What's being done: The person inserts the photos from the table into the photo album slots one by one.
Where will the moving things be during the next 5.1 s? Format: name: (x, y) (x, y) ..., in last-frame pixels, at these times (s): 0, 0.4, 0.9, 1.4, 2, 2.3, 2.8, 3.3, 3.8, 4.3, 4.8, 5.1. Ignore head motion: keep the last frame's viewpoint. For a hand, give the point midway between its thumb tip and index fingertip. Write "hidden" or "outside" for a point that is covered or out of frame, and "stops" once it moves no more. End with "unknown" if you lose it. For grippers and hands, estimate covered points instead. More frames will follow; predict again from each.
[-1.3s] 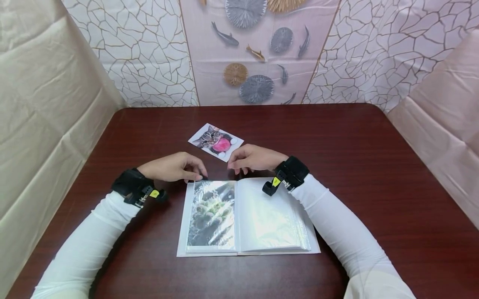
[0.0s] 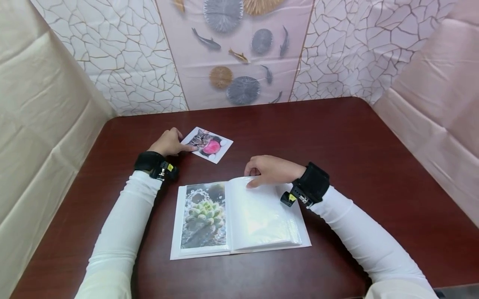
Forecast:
photo of a cat with a pink heart: (207, 145) (206, 143) (203, 140) (215, 134) (220, 138) (221, 138) (222, 141) (223, 142) (225, 142) (228, 143) (228, 146) (228, 147)
left hand: (193, 143) (193, 144) (194, 140) (205, 134) (210, 136) (210, 136) (212, 139) (212, 140) (214, 141) (218, 142) stops
right hand: (252, 183) (258, 183) (257, 180) (257, 177) (258, 176) (258, 174) (257, 177) (254, 177) (260, 178) (259, 175) (260, 174) (265, 168)

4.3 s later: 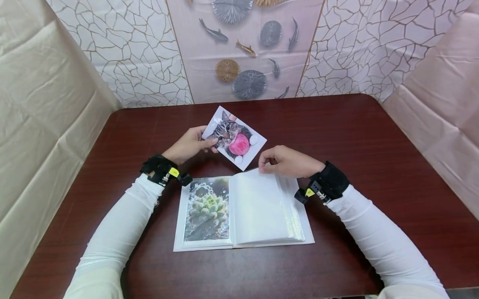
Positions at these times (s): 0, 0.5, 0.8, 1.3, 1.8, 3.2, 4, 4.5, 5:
photo of a cat with a pink heart: (234, 138) (234, 142) (234, 142) (234, 144) (235, 145) (240, 148) (243, 151) (243, 152) (244, 155)
left hand: (223, 137) (224, 140) (224, 141) (225, 140) (226, 139) (232, 135) (235, 136) stops
right hand: (265, 171) (265, 170) (271, 164) (268, 158) stops

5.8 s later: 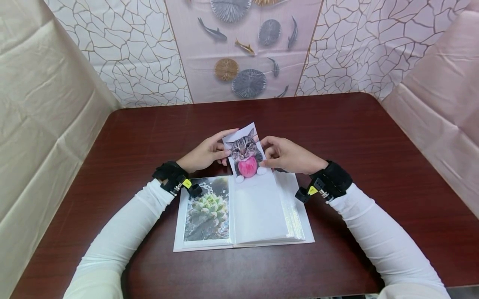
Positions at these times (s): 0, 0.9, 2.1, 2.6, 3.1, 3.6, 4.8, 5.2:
photo of a cat with a pink heart: (245, 157) (248, 161) (248, 168) (248, 171) (248, 172) (248, 173) (249, 177) (249, 181)
left hand: (238, 141) (241, 145) (243, 149) (244, 151) (244, 152) (244, 153) (244, 155) (244, 157)
right hand: (264, 158) (263, 147) (262, 148) (263, 149) (262, 151) (263, 151) (263, 153) (264, 155)

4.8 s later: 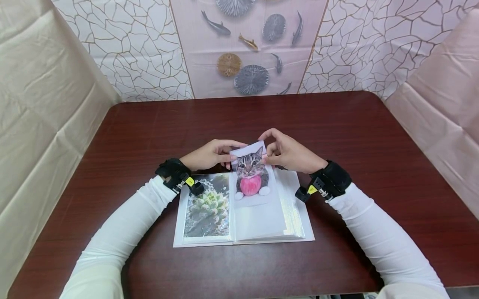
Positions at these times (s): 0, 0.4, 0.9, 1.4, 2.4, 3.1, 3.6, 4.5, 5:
photo of a cat with a pink heart: (251, 174) (251, 178) (251, 181) (251, 184) (252, 191) (252, 195) (253, 197) (254, 199) (256, 201)
left hand: (246, 153) (246, 154) (247, 156) (247, 157) (246, 163) (246, 165) (245, 149) (214, 167) (204, 172)
right hand: (266, 151) (267, 152) (266, 155) (266, 156) (266, 160) (266, 162) (267, 163) (264, 170) (264, 175)

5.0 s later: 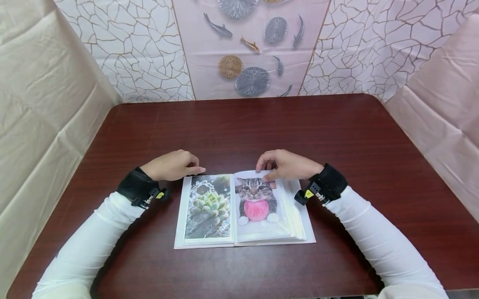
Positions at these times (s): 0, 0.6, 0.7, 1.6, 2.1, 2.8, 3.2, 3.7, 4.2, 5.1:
white photo album: (242, 208) (242, 208) (242, 208) (244, 206) (251, 205) (260, 205) (264, 204) stops
left hand: (205, 173) (204, 174) (203, 174) (213, 161) (219, 156) (234, 161) (239, 164) (244, 170) (247, 175) (249, 176)
right hand: (265, 176) (265, 178) (265, 178) (265, 178) (265, 178) (258, 174) (255, 167) (259, 159) (258, 158) (276, 166)

